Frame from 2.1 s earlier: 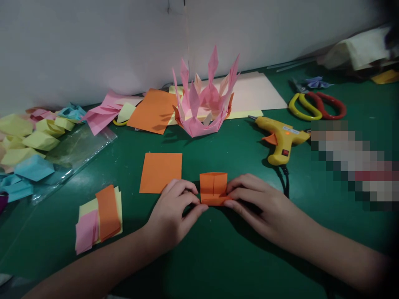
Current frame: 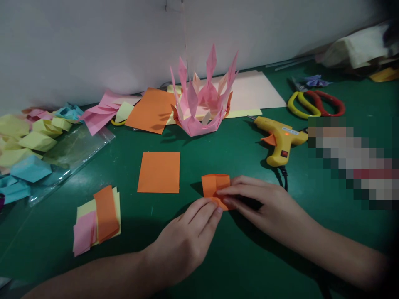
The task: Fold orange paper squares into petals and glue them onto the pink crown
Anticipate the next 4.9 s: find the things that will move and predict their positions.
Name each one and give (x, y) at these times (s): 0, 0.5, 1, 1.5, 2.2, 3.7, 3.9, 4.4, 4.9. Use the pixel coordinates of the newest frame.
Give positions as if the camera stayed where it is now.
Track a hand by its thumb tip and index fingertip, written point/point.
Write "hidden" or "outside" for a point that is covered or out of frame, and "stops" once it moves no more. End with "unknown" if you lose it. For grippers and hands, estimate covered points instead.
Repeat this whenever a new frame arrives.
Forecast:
folded orange paper piece: (216, 191) (216, 191) (217, 191) (217, 191) (221, 194) (209, 198) (210, 198) (213, 187) (213, 188)
left hand: (204, 226)/(223, 210) (210, 228)/(222, 210) (215, 240)/(222, 214) (216, 245)/(224, 213) (218, 256)/(223, 219) (214, 244)/(230, 225) (214, 244)/(226, 219) (215, 250)/(223, 203) (213, 251)/(222, 205)
right hand: (229, 196)/(218, 198) (230, 195)/(215, 196) (228, 200)/(213, 198) (228, 204)/(230, 197) (232, 205)/(237, 216) (232, 202)/(228, 201) (228, 202)/(225, 199) (228, 198)/(222, 199) (228, 196)/(220, 197)

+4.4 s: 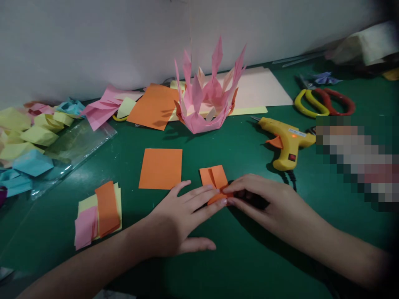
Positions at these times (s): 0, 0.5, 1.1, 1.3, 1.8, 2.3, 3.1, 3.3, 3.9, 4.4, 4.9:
folded orange paper piece: (215, 184) (216, 185) (216, 186) (217, 188) (225, 199) (222, 196) (215, 194) (217, 194) (214, 187) (215, 188) (216, 195)
left hand: (216, 248)/(225, 201) (214, 249)/(225, 203) (216, 254)/(224, 203) (216, 253)/(225, 207) (218, 237)/(210, 201) (199, 205)/(207, 202) (210, 222)/(212, 199) (214, 226)/(213, 202) (215, 198)/(212, 193) (219, 206)/(207, 200) (199, 207)/(205, 215)
right hand: (231, 196)/(225, 197) (231, 194)/(223, 195) (234, 195)/(217, 188) (235, 192)/(221, 178) (238, 196)/(223, 189) (244, 197)/(220, 188) (238, 203)/(222, 203) (236, 203)/(224, 205) (232, 194)/(216, 188) (228, 195)/(216, 187) (231, 207)/(229, 213)

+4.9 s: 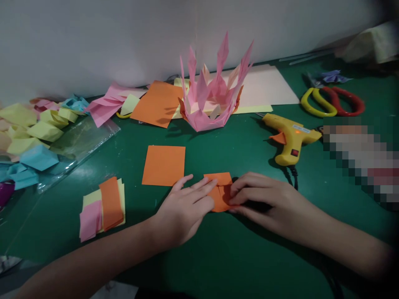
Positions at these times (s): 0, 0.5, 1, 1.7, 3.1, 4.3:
left hand: (202, 204)/(208, 211) (207, 213)/(209, 218) (201, 194)/(213, 200) (199, 216)/(219, 199) (217, 241)/(213, 204) (214, 222)/(211, 196)
right hand: (234, 204)/(232, 210) (234, 205)/(232, 207) (233, 192)/(225, 192) (232, 189)/(224, 190) (230, 190)/(225, 190) (245, 184)/(235, 189)

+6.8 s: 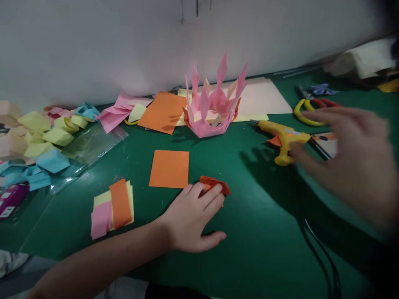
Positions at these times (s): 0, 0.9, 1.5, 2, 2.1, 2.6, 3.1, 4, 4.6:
left hand: (226, 236)/(224, 200) (219, 215)/(229, 202) (213, 186)/(217, 176) (211, 184)/(216, 180) (206, 182)/(217, 179) (201, 190)/(207, 194) (206, 192)/(210, 188) (223, 212)/(209, 194) (233, 226)/(213, 188)
right hand: (290, 144)/(304, 113) (235, 185)/(232, 190) (231, 192)/(228, 192) (229, 192)/(225, 191) (228, 192)/(225, 189) (232, 192)/(222, 188) (233, 193)/(224, 193) stops

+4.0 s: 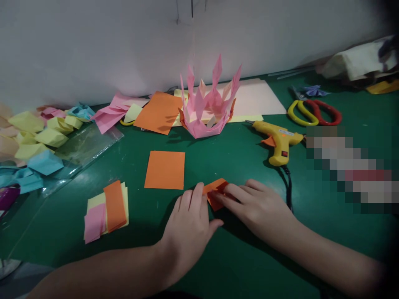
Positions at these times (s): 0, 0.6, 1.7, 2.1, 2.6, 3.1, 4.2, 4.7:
folded orange paper piece: (216, 194) (218, 190) (216, 198) (215, 199) (220, 198) (230, 165) (224, 169) (221, 164)
left hand: (218, 213)/(204, 196) (228, 227)/(208, 189) (200, 200)/(205, 198) (205, 204)/(208, 193) (208, 191)/(211, 190) (219, 167)/(217, 156) (216, 156)/(216, 166) (210, 153)/(209, 164)
right hand: (229, 198)/(217, 195) (230, 196)/(219, 194) (224, 193)/(218, 193) (221, 200)/(215, 195) (228, 195)/(213, 184) (221, 165)/(217, 163) (229, 158)/(216, 163) (231, 155)/(231, 173)

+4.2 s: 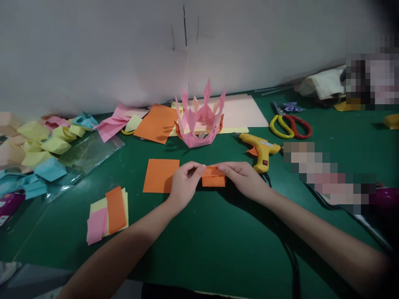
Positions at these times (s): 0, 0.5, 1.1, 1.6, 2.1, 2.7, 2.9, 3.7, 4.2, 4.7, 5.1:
folded orange paper piece: (213, 176) (210, 172) (211, 168) (212, 170) (210, 172) (214, 175) (215, 175) (211, 172) (207, 166) (204, 168) (203, 168)
left hand: (206, 166)/(206, 173) (201, 163)/(200, 172) (199, 158)/(200, 164) (199, 160)/(196, 174) (204, 165)/(202, 169) (210, 169)/(205, 174) (207, 167)/(206, 174) (205, 166)/(207, 172) (199, 159)/(202, 163) (207, 171)/(203, 170) (207, 170)/(203, 168)
right hand: (216, 167)/(207, 171) (218, 165)/(219, 180) (222, 158)/(224, 175) (222, 159)/(227, 180) (218, 165)/(216, 175) (218, 165)/(218, 178) (217, 165)/(215, 174) (223, 162)/(214, 163) (209, 181)/(216, 174) (221, 170)/(219, 170) (223, 169)/(217, 171)

